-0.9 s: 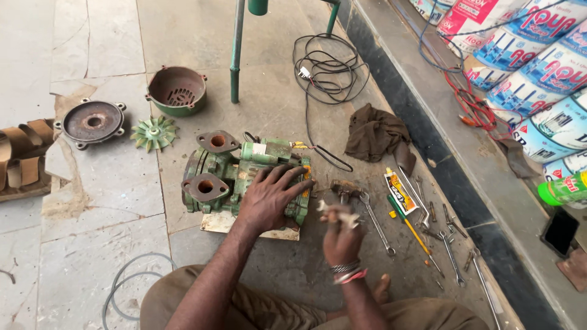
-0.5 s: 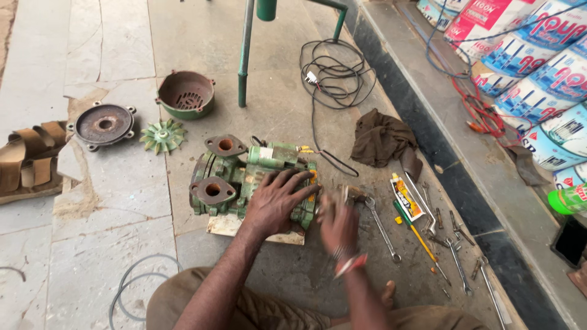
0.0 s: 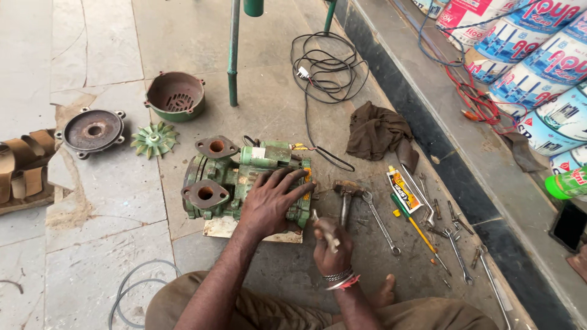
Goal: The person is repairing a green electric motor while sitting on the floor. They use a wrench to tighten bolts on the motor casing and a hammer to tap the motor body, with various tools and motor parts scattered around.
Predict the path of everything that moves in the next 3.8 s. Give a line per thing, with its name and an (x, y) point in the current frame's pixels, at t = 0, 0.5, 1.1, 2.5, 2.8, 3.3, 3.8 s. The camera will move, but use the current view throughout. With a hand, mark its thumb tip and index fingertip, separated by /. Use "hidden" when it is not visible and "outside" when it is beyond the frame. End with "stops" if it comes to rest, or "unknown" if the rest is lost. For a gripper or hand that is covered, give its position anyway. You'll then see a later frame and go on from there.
small silver open-end wrench: (326, 232) (326, 234) (325, 233) (323, 234) (320, 236) (321, 232) (334, 198)
right hand: (319, 227)/(320, 222) (316, 218)/(313, 214) (319, 228)/(320, 223) (316, 227)/(316, 219) (314, 228)/(314, 221) (315, 221)/(312, 215) (331, 199)/(322, 202)

